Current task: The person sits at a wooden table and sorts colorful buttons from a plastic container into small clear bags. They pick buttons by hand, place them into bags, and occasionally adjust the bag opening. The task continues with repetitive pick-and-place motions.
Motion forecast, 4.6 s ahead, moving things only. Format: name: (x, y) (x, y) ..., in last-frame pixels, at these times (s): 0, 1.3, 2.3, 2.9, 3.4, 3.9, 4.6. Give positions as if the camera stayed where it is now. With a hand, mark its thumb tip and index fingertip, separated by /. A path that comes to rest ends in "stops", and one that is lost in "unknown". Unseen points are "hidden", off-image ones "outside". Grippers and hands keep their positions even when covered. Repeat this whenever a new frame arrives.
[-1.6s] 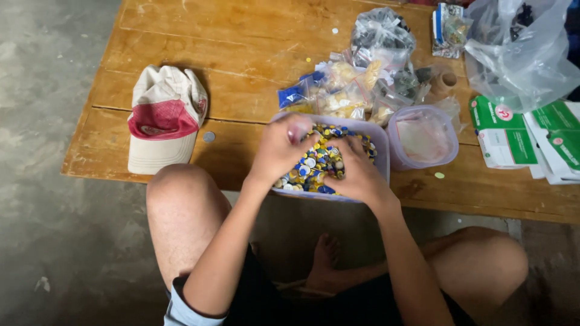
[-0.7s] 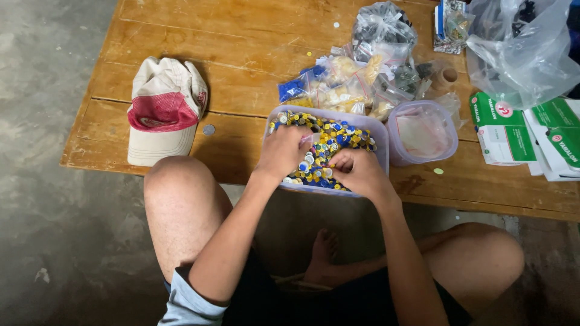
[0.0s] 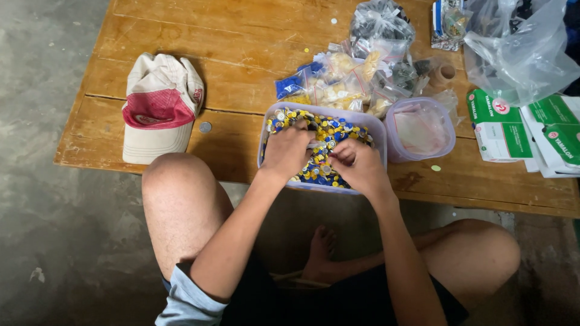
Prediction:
small clear bag of pink buttons: (312, 144) (309, 137) (311, 131) (318, 140) (318, 140) (282, 108) (279, 98)
pink button: hidden (323, 159) (342, 135) (338, 140) hidden hidden hidden
left hand: (310, 152)/(313, 144) (314, 142)/(316, 142) (331, 132)/(327, 133) (336, 153)/(332, 138) (342, 147)/(338, 138) (264, 86)/(279, 90) (290, 92)/(281, 78)
right hand: (330, 163)/(333, 154) (329, 156)/(323, 154) (341, 140)/(344, 129) (339, 145)/(341, 135) (339, 144)/(334, 130) (315, 158)/(322, 138) (300, 176)/(294, 153)

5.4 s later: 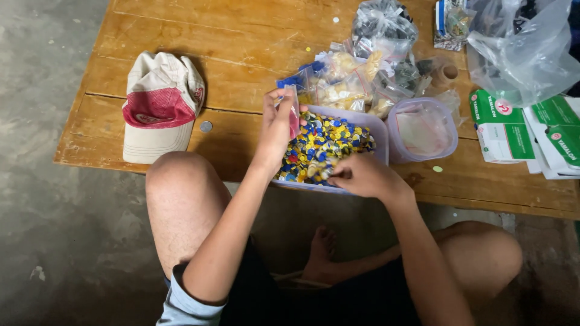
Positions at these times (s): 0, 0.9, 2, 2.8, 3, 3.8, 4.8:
small clear bag of pink buttons: (293, 115) (286, 109) (275, 102) (286, 100) (285, 99) (285, 96) (296, 113)
left hand: (290, 94)/(290, 93) (285, 85)/(282, 83) (252, 75)/(279, 81) (252, 78)/(289, 76) (250, 77)/(289, 76) (265, 79)/(290, 72) (298, 93)/(302, 82)
right hand: (330, 180)/(331, 176) (332, 126)/(335, 118) (292, 171)/(288, 157) (262, 178)/(274, 122) (274, 154)/(282, 126) (314, 158)/(352, 139) (301, 178)/(336, 145)

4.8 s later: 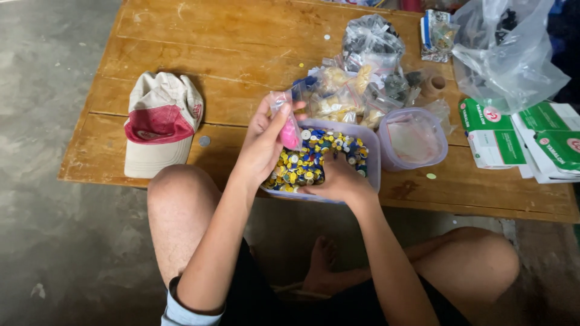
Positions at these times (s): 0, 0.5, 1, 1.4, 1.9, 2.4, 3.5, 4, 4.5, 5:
small clear bag of pink buttons: (287, 125) (281, 117) (304, 136) (352, 101) (355, 107) stops
small clear bag for blue buttons: hidden hidden hidden hidden hidden hidden (322, 138) (310, 128) (310, 124) (305, 134)
left hand: (288, 107)/(292, 96) (282, 103)/(281, 97) (309, 127)/(313, 124) (311, 126)/(306, 120) (321, 157)/(317, 145) (313, 160)/(309, 148) (323, 134)/(324, 130) (308, 125)/(309, 128) (305, 130)/(312, 112) (305, 149)/(307, 123)
right hand: (296, 188)/(329, 155) (302, 155)/(315, 140) (320, 139)/(319, 127) (362, 107)/(358, 102) (380, 113)/(385, 103) (393, 122)/(394, 117) (330, 137)/(325, 135) (315, 127)/(308, 125) (315, 126)/(318, 122) (316, 126)/(313, 124)

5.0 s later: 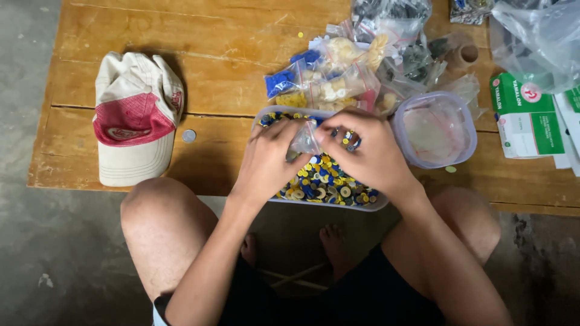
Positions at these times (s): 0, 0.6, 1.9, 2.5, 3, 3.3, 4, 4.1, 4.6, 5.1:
small clear bag for blue buttons: (305, 139) (307, 141) (288, 135) (290, 140) (293, 139) (295, 143) (303, 158) (303, 156) (291, 145) (287, 138)
dark blue button: hidden hidden hidden hidden hidden hidden (333, 150) (334, 148) (315, 143) (318, 135)
left hand: (307, 153)/(309, 123) (324, 155)/(317, 107) (312, 149)/(298, 108) (308, 152)/(300, 118) (312, 152)/(302, 121) (313, 149)/(303, 127) (301, 169)/(308, 149) (299, 164)/(307, 152) (309, 149)/(313, 140) (311, 142)/(310, 128)
right hand: (320, 132)/(316, 129) (322, 137)/(318, 134) (330, 144)/(322, 139) (332, 137)/(321, 132) (336, 137)/(330, 128) (330, 146)/(326, 142) (328, 152)/(330, 153) (327, 152)/(325, 149) (321, 150)/(318, 143) (325, 140)/(318, 133)

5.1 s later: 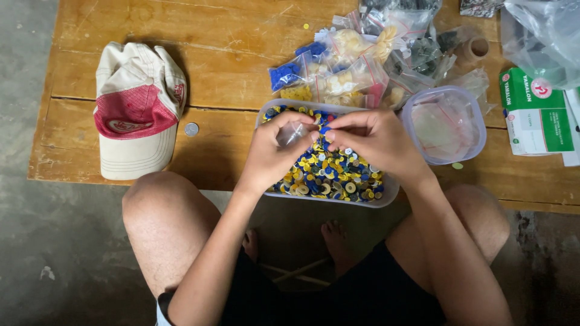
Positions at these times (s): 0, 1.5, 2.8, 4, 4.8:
small clear bag for blue buttons: (293, 133) (294, 121) (297, 129) (303, 138) (292, 135)
dark blue button: (324, 130) hidden (325, 131) (314, 130) (295, 157)
left hand: (317, 137)/(316, 124) (311, 121)/(309, 103) (315, 124)/(316, 111) (330, 148)/(328, 130) (283, 102)/(303, 113)
right hand: (332, 136)/(325, 129) (340, 119)/(325, 100) (330, 135)/(326, 132) (323, 132)/(314, 124) (323, 155)/(324, 151)

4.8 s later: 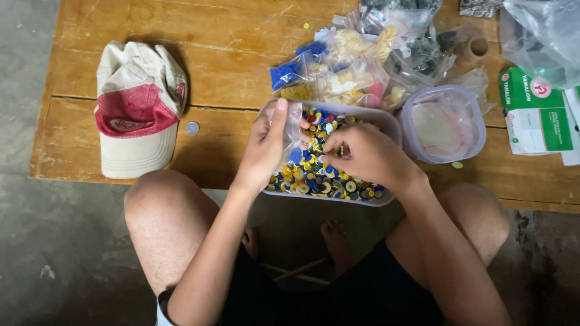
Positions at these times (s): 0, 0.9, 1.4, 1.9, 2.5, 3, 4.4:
light blue button: hidden hidden hidden hidden (330, 134) (320, 132) (300, 168)
left hand: (283, 100)/(303, 111) (292, 109)/(301, 106) (296, 108)/(302, 106) (298, 111)/(303, 107) (313, 121)/(313, 110) (319, 136)/(317, 114) (325, 135)/(325, 117)
right hand: (323, 154)/(324, 150) (318, 176)/(308, 172) (316, 183)/(305, 178) (320, 184)/(314, 178) (336, 129)/(330, 125) (331, 127)/(327, 119) (326, 123)/(310, 116)

